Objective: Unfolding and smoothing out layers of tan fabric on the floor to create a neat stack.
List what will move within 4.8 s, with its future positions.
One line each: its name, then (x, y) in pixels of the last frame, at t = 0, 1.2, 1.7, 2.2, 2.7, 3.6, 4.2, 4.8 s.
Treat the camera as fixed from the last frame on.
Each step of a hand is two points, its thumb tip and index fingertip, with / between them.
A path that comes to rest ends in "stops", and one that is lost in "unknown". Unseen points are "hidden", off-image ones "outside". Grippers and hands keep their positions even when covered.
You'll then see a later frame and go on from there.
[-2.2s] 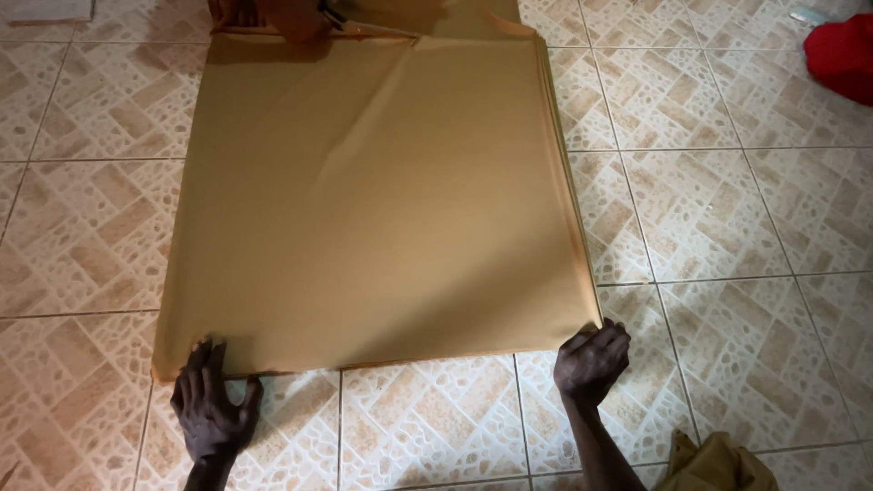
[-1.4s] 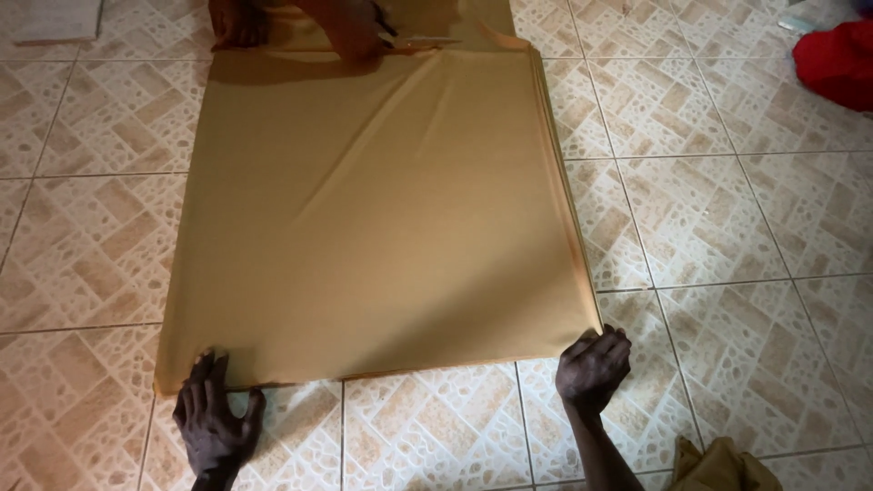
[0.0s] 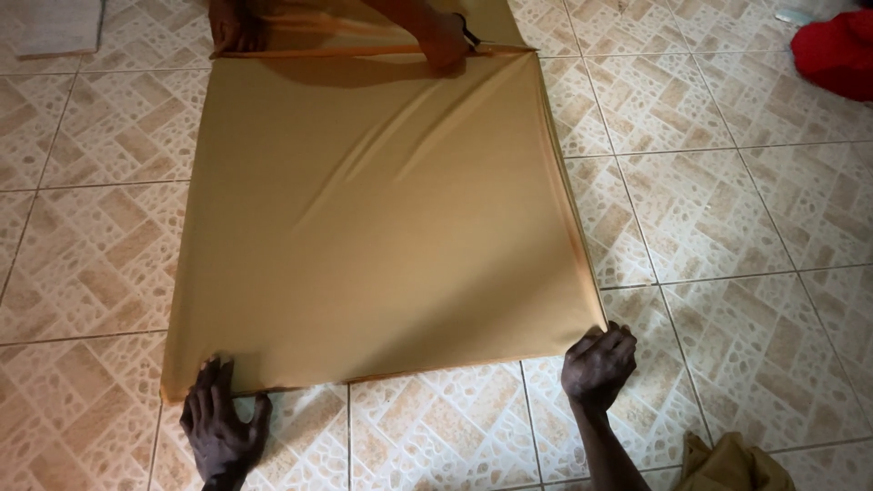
tan fabric sheet: (368, 25) (368, 25) (368, 25) (368, 25) (368, 25) (25, 109) (274, 138) (164, 75)
left hand: (264, 397)/(227, 363) (263, 394)/(227, 359) (264, 391)/(228, 357) (266, 399)/(229, 369) (269, 417)/(236, 379) outside outside/(343, 469) (317, 431)/(321, 402)
right hand: (597, 337)/(611, 323) (597, 341)/(616, 326) (599, 342)/(615, 325) (592, 334)/(608, 322) (587, 337)/(603, 320) (83, 404)/(102, 395) (300, 398)/(335, 399) outside

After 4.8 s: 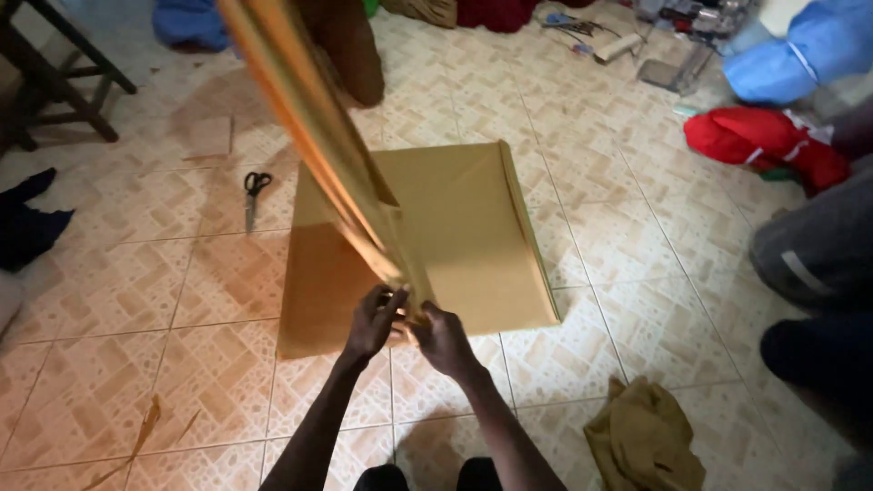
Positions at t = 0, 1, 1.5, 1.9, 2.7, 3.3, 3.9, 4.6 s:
tan fabric sheet: (331, 150) (357, 164) (358, 165) (381, 178) (396, 251) (398, 235) (418, 229) (418, 240)
left hand: (399, 297)/(396, 296) (414, 340)/(405, 348) (390, 324)/(398, 332) (268, 324)/(282, 317) (149, 353)/(157, 357) (179, 375)/(188, 374) (411, 430)/(404, 406) (439, 462)/(450, 439)
right hand: (410, 327)/(416, 325) (405, 363)/(423, 368) (406, 350)/(420, 351) (511, 301)/(507, 290) (635, 298)/(644, 286) (632, 332)/(651, 319) (490, 457)/(490, 448) outside

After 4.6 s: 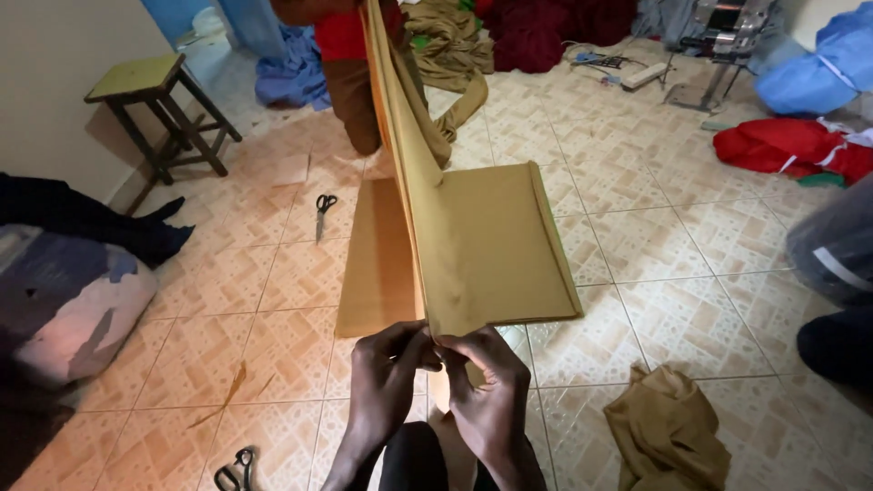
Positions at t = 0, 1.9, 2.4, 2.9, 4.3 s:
tan fabric sheet: (430, 211) (326, 192) (272, 163) (350, 227) (450, 243)
right hand: (440, 356)/(436, 343) (438, 417)/(429, 429) (484, 342)/(470, 353) (550, 288)/(551, 295) (576, 288)/(578, 287)

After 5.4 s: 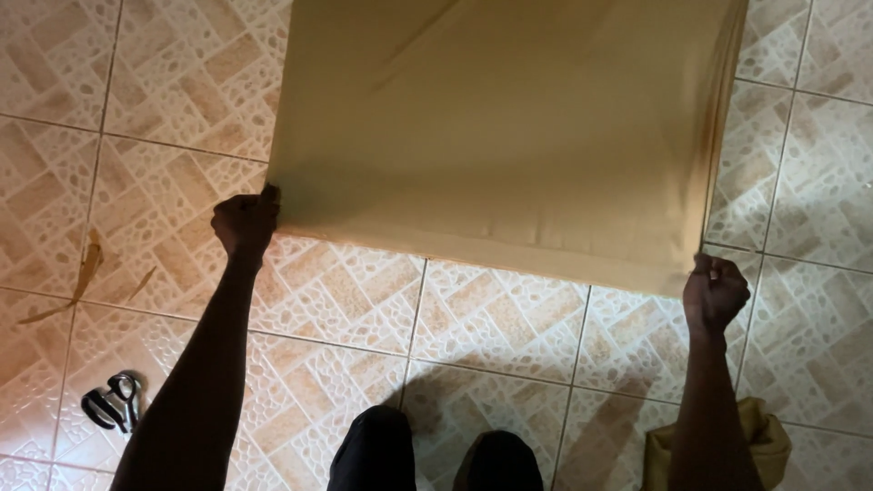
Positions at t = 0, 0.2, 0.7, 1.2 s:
right hand: (705, 256)/(700, 269) (701, 254)/(704, 257) (710, 268)/(711, 273) (715, 271)/(711, 282)

